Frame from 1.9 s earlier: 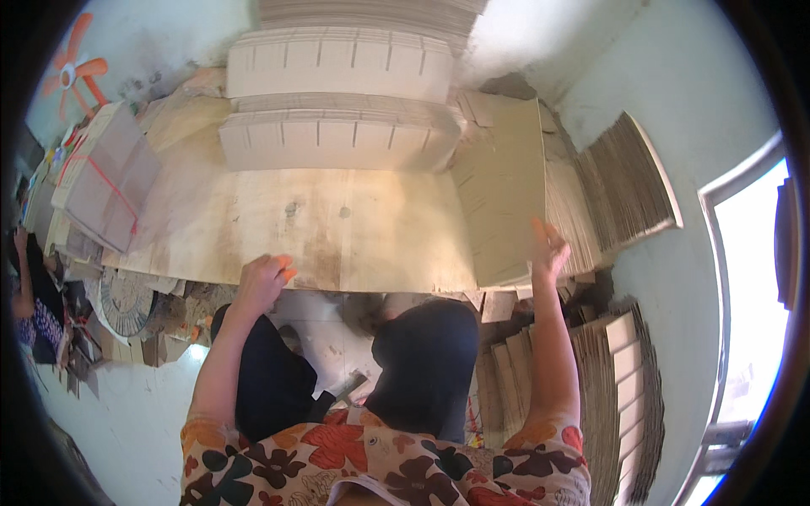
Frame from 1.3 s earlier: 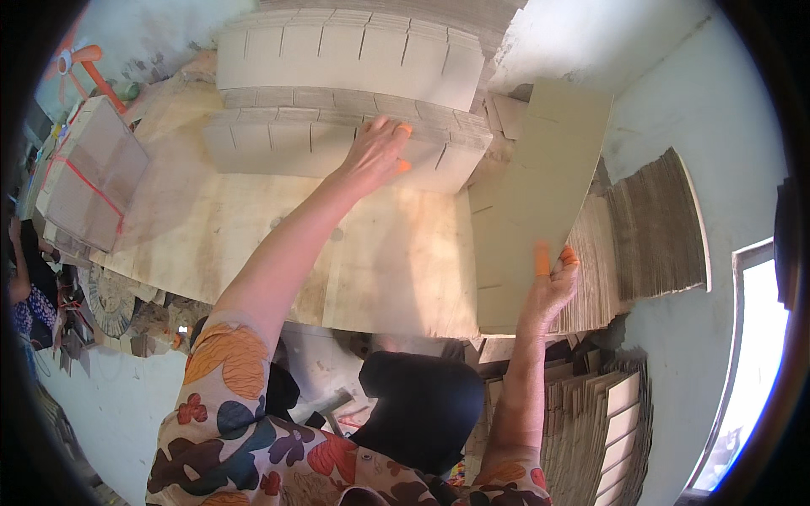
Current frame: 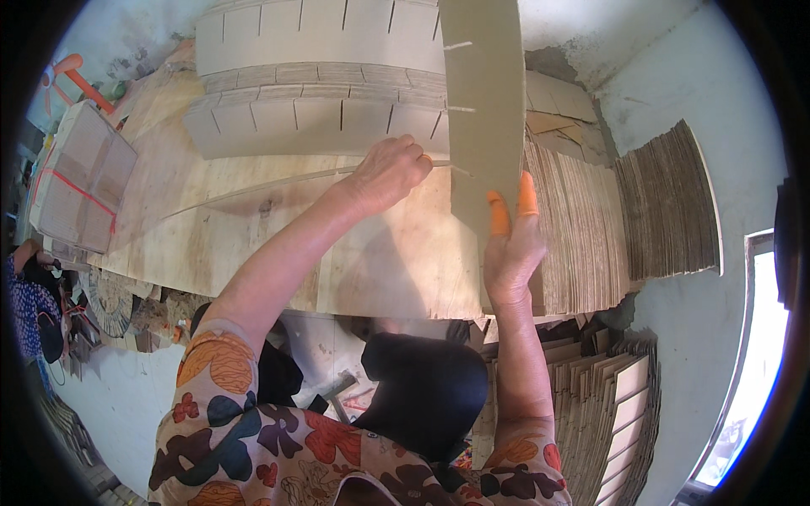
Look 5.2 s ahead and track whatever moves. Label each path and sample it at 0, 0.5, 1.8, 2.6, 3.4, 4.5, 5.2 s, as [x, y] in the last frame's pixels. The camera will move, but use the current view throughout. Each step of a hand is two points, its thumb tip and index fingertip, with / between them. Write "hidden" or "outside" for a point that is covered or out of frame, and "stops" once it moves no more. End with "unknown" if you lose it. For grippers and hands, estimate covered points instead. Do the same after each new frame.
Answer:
short slotted cardboard strip: [485, 110] [458, 129] [449, 137] [447, 149] [440, 151] [446, 170] [359, 301]
long slotted cardboard strip: [304, 178] [318, 183] [359, 247] [359, 247] [359, 247] [359, 247] [245, 325]
long slotted cardboard strip: [319, 125] [319, 125] [317, 146] [357, 207] [357, 207] [357, 207] [274, 255]
long slotted cardboard strip: hidden hidden [316, 115] [311, 120] [305, 125] [316, 135] [249, 228]
left hand: [406, 170]/[412, 169] [420, 187]/[422, 186] [407, 132]/[409, 131] [401, 123]/[398, 100] [398, 109]/[400, 106] [407, 112]/[410, 109] [373, 170]/[370, 172]
right hand: [500, 201]/[529, 170] [481, 203]/[502, 174] [475, 227]/[498, 186] [476, 252]/[494, 212] [476, 260]/[496, 219] [470, 264]/[488, 222] [475, 286]/[466, 245]

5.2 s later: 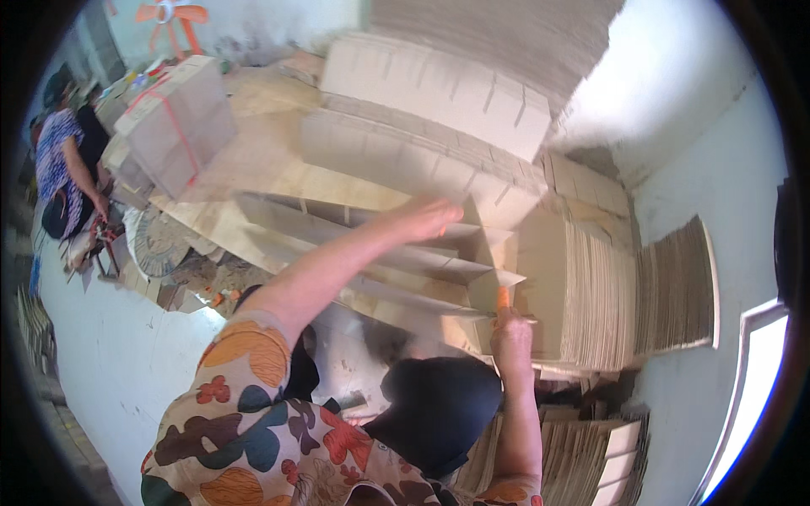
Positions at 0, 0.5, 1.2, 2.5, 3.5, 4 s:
long slotted cardboard strip: [361, 281] [310, 289] stops
long slotted cardboard strip: [373, 249] [351, 232] stops
long slotted cardboard strip: [373, 219] [361, 206] stops
short slotted cardboard strip: [542, 278] [542, 278] [542, 278] [512, 139] [450, 201] [505, 226]
left hand: [454, 214]/[449, 216] [253, 342]/[235, 302] [266, 359]/[246, 320] [292, 318]/[276, 304] [364, 384]/[371, 374] [353, 357]/[358, 350]
right hand: [507, 325]/[507, 289] [556, 313]/[587, 296] [555, 301]/[574, 289] [515, 268]/[530, 223] [478, 311]/[505, 269] [516, 329]/[556, 292]

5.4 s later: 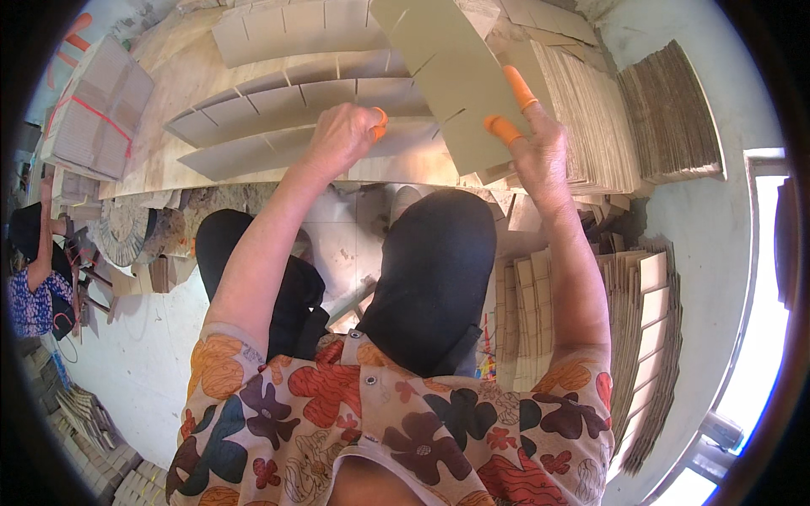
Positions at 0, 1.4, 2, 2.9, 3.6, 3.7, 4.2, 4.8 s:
long slotted cardboard strip: [304, 147] [342, 154] [342, 154] [342, 154] [314, 164] stops
long slotted cardboard strip: [310, 102] [317, 117] stops
short slotted cardboard strip: [449, 73] [430, 87] [420, 92] [415, 104] stops
short slotted cardboard strip: hidden [522, 97] [522, 97] [534, 97] [400, 52] [384, 65] [354, 80] [341, 112]
left hand: [375, 130]/[377, 125] [361, 92]/[365, 85] [330, 61]/[334, 59] [333, 140]/[328, 114] [345, 156]/[348, 143] [347, 155]/[349, 143] [351, 152]/[353, 143] [355, 149]/[354, 138]
right hand: [497, 122]/[513, 70] [470, 142]/[474, 94] [471, 155]/[459, 109] [561, 126]/[572, 140] [481, 112]/[499, 69] [462, 117]/[475, 70] [442, 120]/[439, 79] [420, 154]/[417, 139]

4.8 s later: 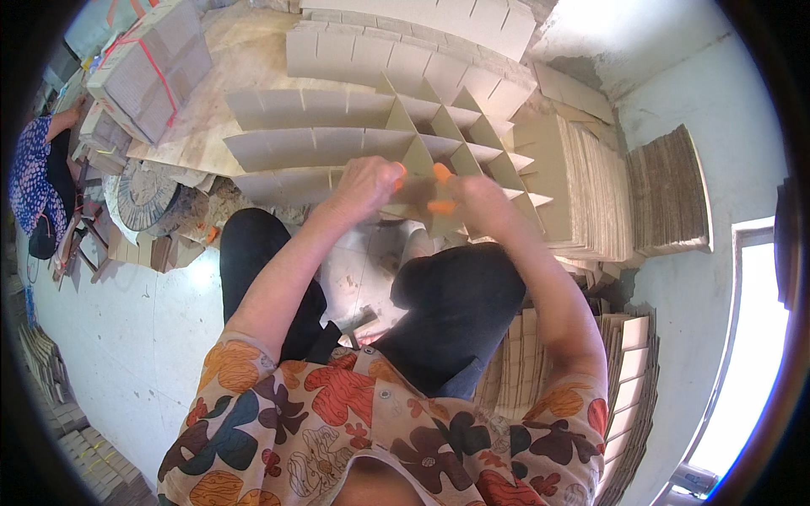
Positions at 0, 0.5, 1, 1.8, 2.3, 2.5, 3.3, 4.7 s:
long slotted cardboard strip: [361, 187] [386, 195] [360, 192] [358, 186] [361, 178] [363, 178] [355, 174] [355, 174]
short slotted cardboard strip: [415, 149] [396, 122] stops
short slotted cardboard strip: [542, 171] [546, 172] [512, 96] [367, 132] [366, 128] [367, 126] [369, 119] [367, 126]
left hand: [397, 184]/[398, 174] [393, 191]/[398, 156] [342, 183]/[344, 163] [349, 176]/[351, 172] [347, 169]/[353, 159] [348, 171]/[354, 159] [316, 98]/[319, 98] [320, 100]/[322, 97]
right hand: [452, 201]/[452, 187] [562, 208]/[577, 203] [552, 154]/[573, 121] [408, 172]/[401, 130] [405, 171]/[400, 127] [410, 170]/[399, 128] [417, 189]/[403, 142] [405, 190]/[401, 142]

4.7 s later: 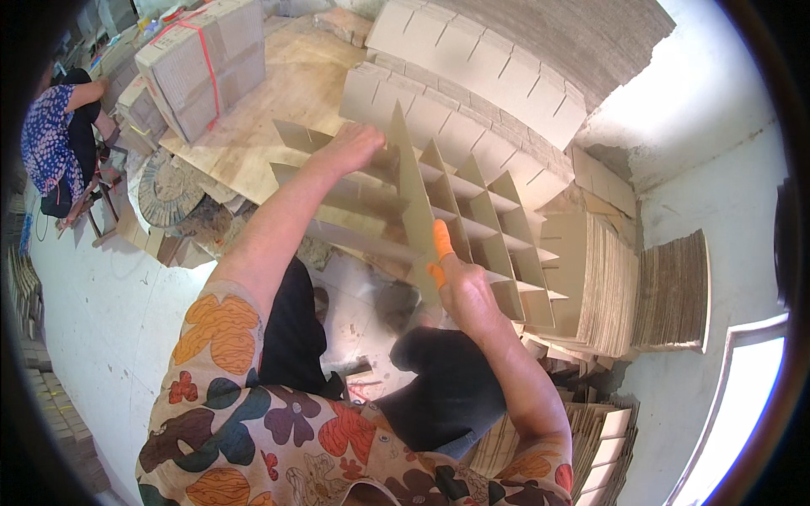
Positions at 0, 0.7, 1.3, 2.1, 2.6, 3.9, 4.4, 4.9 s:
long slotted cardboard strip: [386, 248] [386, 248] [415, 254] [383, 252] [371, 250] [418, 257] [388, 247] [336, 243]
long slotted cardboard strip: [386, 162] [407, 168] stops
short slotted cardboard strip: [414, 202] [419, 225] [419, 225] [419, 225] [419, 225] [419, 225] hidden hidden
short slotted cardboard strip: [566, 268] [566, 268] [568, 268] [403, 182] [374, 195] [375, 229] [375, 229] hidden
short slotted cardboard strip: hidden hidden hidden [561, 281] [561, 281] [576, 273] [427, 195] [312, 174]
left hand: [366, 152]/[369, 150] [375, 180]/[376, 161] [345, 229]/[352, 201] [342, 227]/[346, 218] [343, 224]/[343, 221] [318, 223]/[318, 187] [311, 217]/[315, 196] [318, 217]/[319, 207]
right hand: [435, 271]/[443, 226] [509, 233]/[521, 216] [578, 292]/[594, 291] [439, 221]/[457, 173] [404, 214]/[403, 189] [582, 298]/[596, 302] [483, 226]/[519, 181] [370, 200]/[379, 160]

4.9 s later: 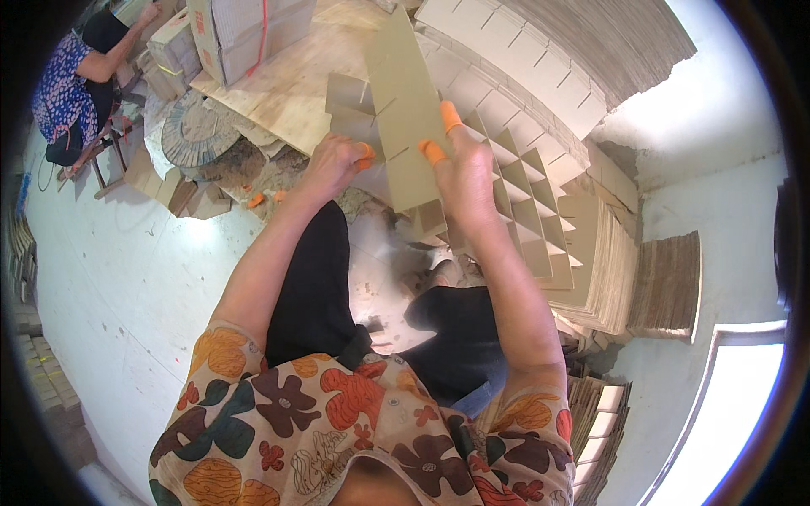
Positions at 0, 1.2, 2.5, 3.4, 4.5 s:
long slotted cardboard strip: [386, 190] [452, 205] hidden hidden hidden
long slotted cardboard strip: [370, 133] [464, 175] hidden hidden hidden
long slotted cardboard strip: [361, 96] [473, 146] hidden hidden hidden
short slotted cardboard strip: [405, 111] [405, 141] hidden hidden hidden
short slotted cardboard strip: [578, 247] [578, 247] [578, 247] [573, 247] [613, 163]
left hand: [366, 165]/[369, 155] [377, 154]/[416, 104] [467, 222]/[504, 206] [439, 211]/[453, 191] [532, 145]/[543, 130]
right hand: [432, 150]/[444, 116] [486, 146]/[513, 157] [566, 488]/[576, 481] [577, 276]/[597, 276] [598, 211]/[620, 205]

